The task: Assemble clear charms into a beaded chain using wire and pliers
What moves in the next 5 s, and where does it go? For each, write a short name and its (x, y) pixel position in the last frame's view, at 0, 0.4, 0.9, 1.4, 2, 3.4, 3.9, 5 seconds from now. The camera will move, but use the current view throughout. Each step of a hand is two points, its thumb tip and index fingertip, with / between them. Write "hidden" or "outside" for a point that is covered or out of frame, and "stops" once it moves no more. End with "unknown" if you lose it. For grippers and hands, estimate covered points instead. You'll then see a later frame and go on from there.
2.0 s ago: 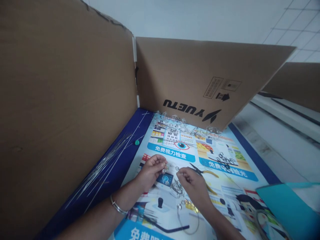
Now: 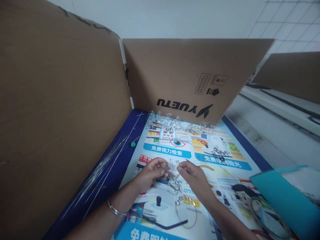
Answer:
left hand: (166, 172)/(166, 165) (167, 171)/(164, 164) (165, 171)/(163, 162) (166, 171)/(163, 167) (166, 175)/(162, 172) (166, 177)/(165, 169) (165, 175)/(166, 169) (161, 165)/(163, 165)

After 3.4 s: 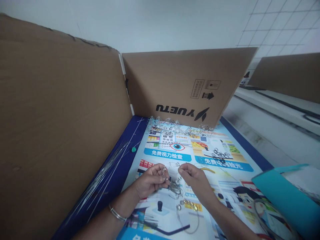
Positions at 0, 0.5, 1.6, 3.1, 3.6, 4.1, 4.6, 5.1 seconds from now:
left hand: (165, 180)/(164, 172) (165, 178)/(165, 172) (160, 168)/(163, 169) stops
right hand: (180, 169)/(180, 174) (179, 170)/(180, 175) (177, 171)/(178, 175) (177, 171)/(178, 176) (174, 174)/(175, 178) (174, 176)/(174, 180) stops

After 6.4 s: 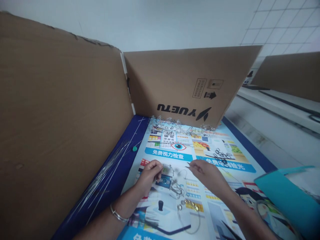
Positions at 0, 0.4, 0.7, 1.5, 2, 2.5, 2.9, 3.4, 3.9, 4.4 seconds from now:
left hand: (162, 165)/(161, 170) (163, 168)/(159, 169) (162, 169)/(160, 167) (159, 167)/(159, 166) (158, 167)/(159, 166) (156, 165)/(159, 165) (155, 164)/(158, 165) (157, 165)/(161, 164) (156, 163)/(159, 162) (160, 166)/(161, 167)
right hand: (192, 168)/(191, 170) (194, 169)/(197, 173) (197, 170)/(197, 172) (190, 172)/(188, 171) (190, 177)/(186, 178) (186, 178)/(184, 181) (186, 173)/(184, 175) (185, 169)/(183, 171) (187, 177)/(185, 180) (182, 171)/(180, 172)

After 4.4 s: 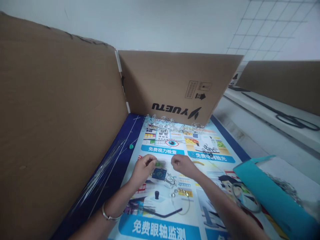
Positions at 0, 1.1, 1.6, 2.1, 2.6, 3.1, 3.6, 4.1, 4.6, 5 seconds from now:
yellow-handled needle-nose pliers: (193, 162) (191, 168) (188, 165) (182, 171) (177, 174) (176, 175) (179, 171) (179, 168) (181, 164) (179, 164)
wire chain with clear charms: (158, 163) (163, 169) (161, 168) (161, 167) (161, 166) (160, 165) (158, 165) (157, 164) (162, 163) (160, 163)
left hand: (156, 161)/(157, 162) (161, 166)/(160, 170) (159, 164)/(158, 171) (158, 163)/(156, 168) (160, 165)/(160, 170) (160, 165)/(160, 169) (153, 157)/(154, 162) (153, 162)/(154, 163) (155, 163)/(161, 161) (156, 162)/(160, 160)
right hand: (175, 164)/(174, 166) (192, 171)/(189, 166) (188, 167)/(186, 165) (179, 172)/(176, 169) (173, 175)/(171, 174) (172, 175)/(171, 177) (176, 172)/(173, 169) (176, 169)/(174, 167) stops

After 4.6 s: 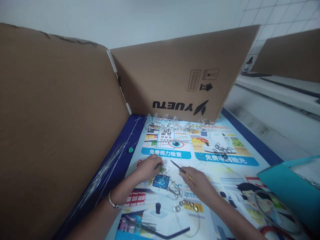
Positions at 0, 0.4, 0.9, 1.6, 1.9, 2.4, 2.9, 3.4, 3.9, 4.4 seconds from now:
yellow-handled needle-nose pliers: (183, 171) (183, 172) (183, 173) (183, 173) (183, 174) (183, 173) (183, 173) (180, 170) (180, 171) (181, 162)
left hand: (156, 168)/(163, 166) (156, 167)/(161, 165) (156, 167)/(165, 164) (162, 169)/(163, 171) (159, 166)/(161, 168) (158, 166)/(166, 168) (156, 170)/(163, 169) (158, 174)/(160, 169) stops
right hand: (181, 173)/(181, 176) (181, 174)/(179, 174) (181, 175)/(179, 174) (181, 175)/(179, 174) (181, 175)/(180, 174) (181, 175)/(180, 175) (181, 176)/(179, 173) (178, 173)/(177, 173) (178, 173)/(177, 171) (178, 163)/(178, 165)

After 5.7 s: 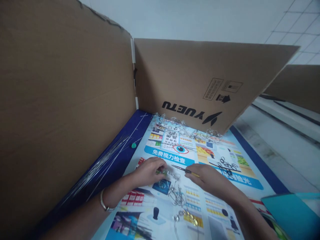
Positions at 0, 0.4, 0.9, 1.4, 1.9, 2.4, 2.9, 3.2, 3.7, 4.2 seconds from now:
yellow-handled needle-nose pliers: (189, 171) (190, 171) (189, 172) (186, 173) (184, 169) (180, 171) (179, 168) (178, 170) (177, 170) (180, 167)
wire chain with clear charms: (170, 173) (170, 173) (169, 173) (169, 172) (167, 169) (162, 160) (163, 161) (164, 164) (165, 164) (162, 168)
left hand: (166, 177)/(166, 171) (163, 175)/(170, 171) (163, 175)/(170, 171) (166, 176)/(167, 168) (161, 165)/(164, 169) (162, 157)/(159, 162) (162, 160)/(160, 164) (164, 164)/(162, 167) (165, 161)/(164, 167) (159, 168)/(158, 170)
right hand: (187, 174)/(188, 178) (188, 174)/(186, 174) (187, 174)/(188, 178) (184, 174)/(188, 182) (181, 171)/(181, 176) (180, 175)/(176, 179) (177, 171)/(174, 169) (174, 173)/(173, 172) (174, 171)/(174, 174) (177, 169)/(177, 167)

